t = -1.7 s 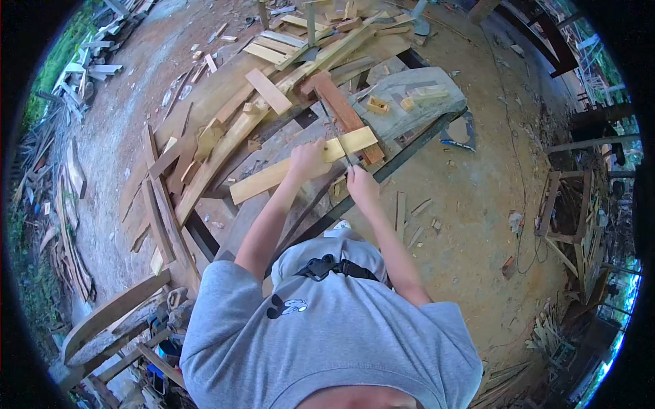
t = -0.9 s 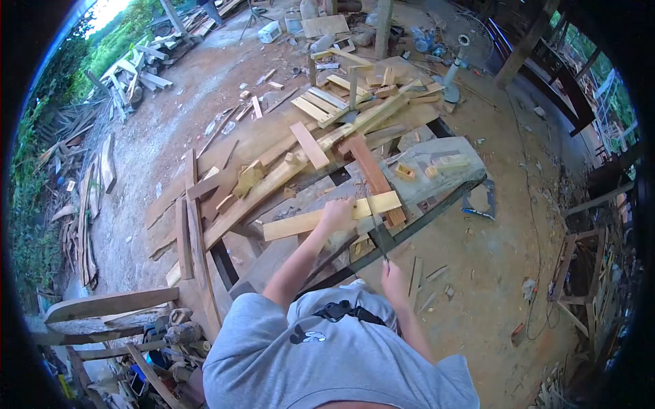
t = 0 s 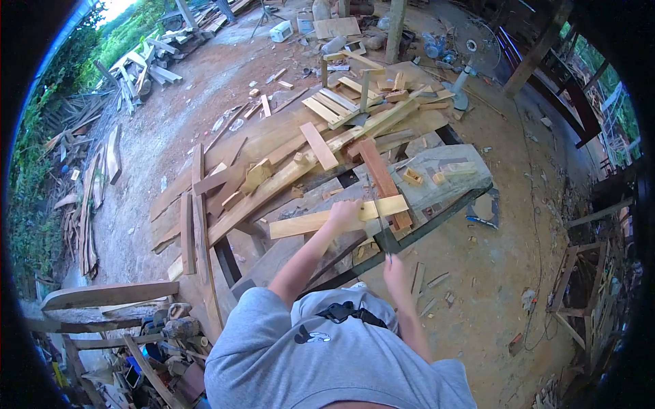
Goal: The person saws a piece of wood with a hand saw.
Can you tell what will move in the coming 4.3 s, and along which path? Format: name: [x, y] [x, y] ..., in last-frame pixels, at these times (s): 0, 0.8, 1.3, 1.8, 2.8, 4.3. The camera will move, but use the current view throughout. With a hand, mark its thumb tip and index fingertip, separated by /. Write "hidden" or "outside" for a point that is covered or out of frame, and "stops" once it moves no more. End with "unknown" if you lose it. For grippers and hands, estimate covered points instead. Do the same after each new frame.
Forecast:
hand saw: [381, 223] [376, 210] [379, 209] [376, 210] [384, 233] [380, 233]
right hand: [387, 257]/[387, 262] [383, 237]/[385, 243] [385, 234]/[387, 240] [382, 234]/[385, 242] [393, 262]/[394, 269] [385, 264]/[387, 273]

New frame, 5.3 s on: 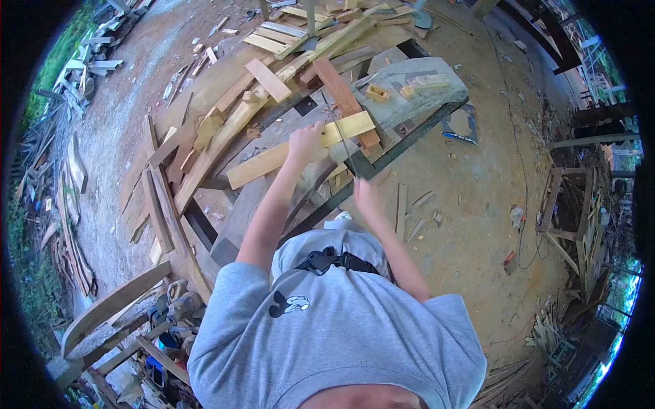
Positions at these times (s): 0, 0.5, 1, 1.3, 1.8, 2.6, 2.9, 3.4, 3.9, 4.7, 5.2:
hand saw: [345, 148] [338, 129] [335, 125] [349, 153] [352, 159] [336, 125] [345, 147] [339, 140] [340, 139] [341, 136] [345, 141]
left hand: [323, 148]/[319, 132] [325, 150]/[319, 132] [325, 147]/[320, 128] [325, 148]/[321, 129] [325, 150]/[321, 130] [325, 150]/[320, 130] [328, 159]/[327, 134] [330, 164]/[320, 135] [285, 173]/[289, 143] [285, 202]/[289, 149] [292, 194]/[293, 145]
right hand: [355, 179]/[357, 188] [350, 162]/[352, 169] [347, 152]/[350, 161] [361, 187]/[364, 195] [363, 189]/[365, 196] [347, 155]/[352, 163] [350, 174]/[353, 181] [352, 170]/[356, 177] [351, 171]/[354, 177] [354, 170]/[357, 178] [357, 169]/[360, 177]

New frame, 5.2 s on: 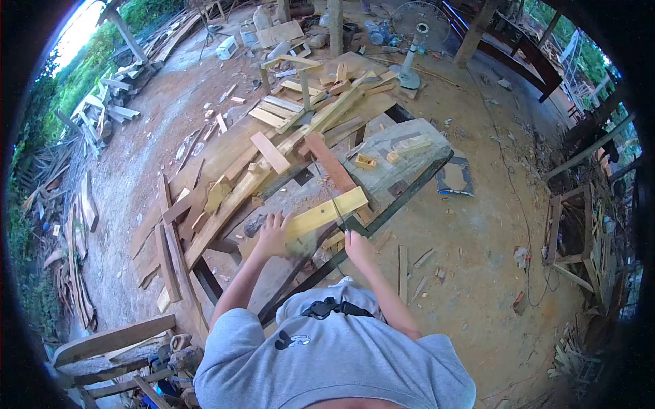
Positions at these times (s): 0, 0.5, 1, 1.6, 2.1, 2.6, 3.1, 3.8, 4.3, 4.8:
hand saw: [336, 208] [338, 208] [340, 209] [340, 209] [340, 210] [346, 221] [348, 224] [339, 205] [334, 199] [351, 230]
left hand: [290, 255]/[290, 212] [295, 254]/[291, 217] [332, 223]/[324, 203] stops
right hand: [347, 232]/[351, 240] [348, 232]/[353, 238] [348, 231]/[352, 236] [349, 230]/[353, 236] [351, 231]/[353, 236] [360, 247]/[363, 253] [362, 255]/[364, 260] [349, 232]/[352, 237] [344, 221]/[348, 226] [365, 263]/[369, 269]

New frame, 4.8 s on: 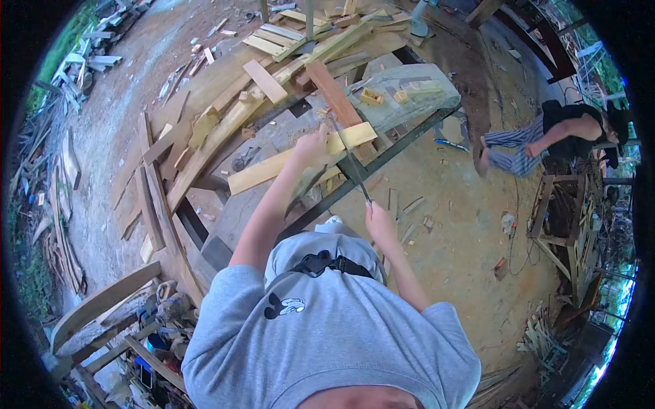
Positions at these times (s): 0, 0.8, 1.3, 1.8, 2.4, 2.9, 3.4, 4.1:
pale yellow wooden plank: [302, 156] [296, 145] [295, 141] [295, 141] [296, 142] [301, 156] stops
hand saw: [354, 168] [350, 161] [337, 124] [336, 121] [335, 116] [355, 168] [338, 136] [351, 163]
left hand: [330, 158]/[325, 138] [318, 143]/[315, 139] [323, 144]/[319, 137] [322, 144]/[318, 137] [324, 147]/[317, 139] [329, 149]/[321, 130] [327, 157]/[321, 140] [325, 155]/[320, 141]
right hand: [368, 205]/[371, 212] [361, 197]/[364, 202] [350, 162]/[353, 168] [347, 158]/[349, 164] [346, 151]/[348, 157] [368, 204]/[370, 210] [348, 165]/[352, 174] [362, 198]/[365, 205]

